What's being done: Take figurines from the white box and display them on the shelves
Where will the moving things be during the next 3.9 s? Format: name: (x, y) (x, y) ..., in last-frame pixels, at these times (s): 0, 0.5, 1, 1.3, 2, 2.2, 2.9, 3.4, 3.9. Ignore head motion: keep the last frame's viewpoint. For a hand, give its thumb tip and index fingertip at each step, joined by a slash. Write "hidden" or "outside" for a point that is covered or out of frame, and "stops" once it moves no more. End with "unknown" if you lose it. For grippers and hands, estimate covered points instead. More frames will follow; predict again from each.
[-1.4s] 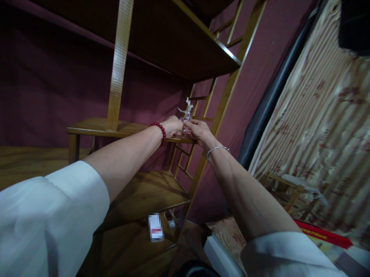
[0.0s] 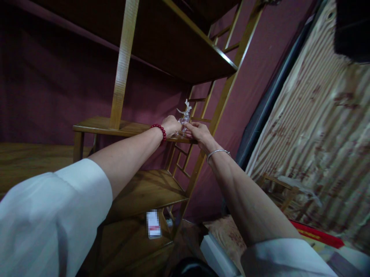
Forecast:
left hand: (185, 127)/(182, 127) (182, 130)/(184, 129) (183, 144)/(190, 145) (174, 161)/(183, 162) (132, 223)/(141, 225) (121, 236)/(130, 238) outside outside outside/(31, 276)

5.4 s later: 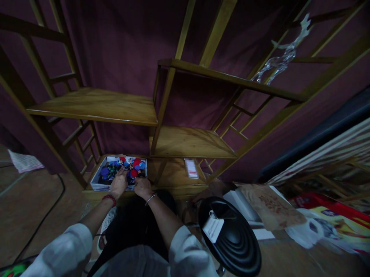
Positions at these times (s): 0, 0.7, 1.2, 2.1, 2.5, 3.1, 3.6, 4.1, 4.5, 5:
green-caped figurine: (120, 170) (120, 170) (120, 170) (130, 168) (130, 169) (131, 168) (133, 170) (135, 173) (145, 176) (161, 181)
left hand: (123, 177)/(130, 172) (131, 178)/(133, 167) (136, 178)/(140, 172) (127, 181)/(130, 175) (128, 178)/(128, 172) (126, 174)/(125, 169) (128, 173)/(126, 170) (128, 177)/(127, 174) (135, 179)/(134, 176) (143, 183)/(144, 180)
right hand: (137, 185)/(133, 185) (131, 182)/(132, 175) (136, 178)/(134, 177) (137, 175)/(137, 174) (137, 174)/(137, 173) (137, 175)/(136, 173) (138, 176)/(138, 173) (138, 181)/(136, 179) (143, 183)/(143, 175) (154, 183)/(153, 174)

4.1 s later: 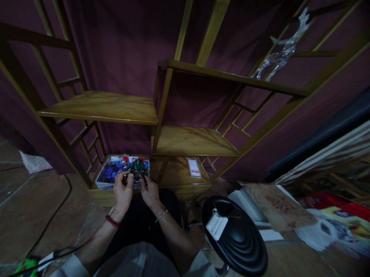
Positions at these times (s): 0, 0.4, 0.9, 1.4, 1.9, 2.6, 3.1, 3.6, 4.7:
green-caped figurine: (137, 168) (145, 171) (154, 175) (166, 177) (173, 177) (186, 178) (193, 180) (195, 182) (196, 176)
left hand: (131, 175)/(130, 172) (138, 177)/(136, 174) (146, 181)/(146, 177) (157, 182)/(156, 178) (162, 179)/(161, 175) (173, 183)/(173, 176) (187, 194)/(186, 181) (193, 189)/(192, 182) (186, 178)/(182, 174)
right hand: (141, 180)/(139, 177) (146, 181)/(146, 174) (156, 181)/(155, 172) (165, 183)/(163, 179) (176, 183)/(174, 178) (186, 185)/(188, 177) (189, 188)/(194, 180) (188, 189)/(196, 183) (189, 187)/(202, 173)

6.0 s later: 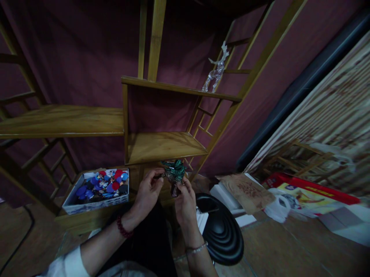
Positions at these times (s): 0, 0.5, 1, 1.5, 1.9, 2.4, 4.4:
green-caped figurine: (175, 173) (178, 173) (180, 171) (183, 165) (186, 155) (197, 148) (213, 49)
left hand: (162, 179)/(165, 173) (166, 174)/(163, 165) (173, 179)/(169, 161) (174, 171)/(175, 160) (177, 161)/(178, 154) (189, 155)/(189, 146) (196, 59)/(203, 55)
right hand: (179, 183)/(181, 177) (184, 181)/(181, 178) (185, 177)/(181, 177) (187, 171)/(183, 167) (187, 169)/(187, 159) (196, 164)/(198, 153) (209, 71)/(209, 71)

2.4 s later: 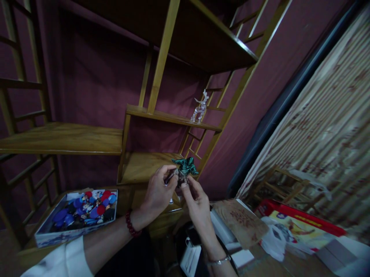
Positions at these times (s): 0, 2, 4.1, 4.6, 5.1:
green-caped figurine: (184, 170) (195, 97) (177, 102) stops
left hand: (177, 176)/(177, 168) (183, 103)/(188, 101) unknown
right hand: (183, 185)/(186, 175) (193, 110)/(194, 109) (177, 112)/(179, 113) stops

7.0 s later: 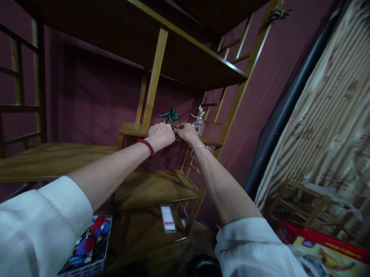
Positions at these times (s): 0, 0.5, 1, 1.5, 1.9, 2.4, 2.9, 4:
left hand: (173, 132)/(168, 134) (172, 132)/(167, 133) (171, 134)/(173, 134) (169, 159)/(175, 153) (157, 180)/(163, 176) (135, 210)/(141, 211) (110, 229)/(114, 234) (84, 243)/(89, 244)
right hand: (175, 130)/(176, 129) (174, 130)/(177, 130) (186, 130)/(184, 126) (181, 148)/(178, 143) (164, 172)/(158, 168) (144, 205)/(137, 200) (114, 234)/(109, 222) (89, 248)/(79, 239)

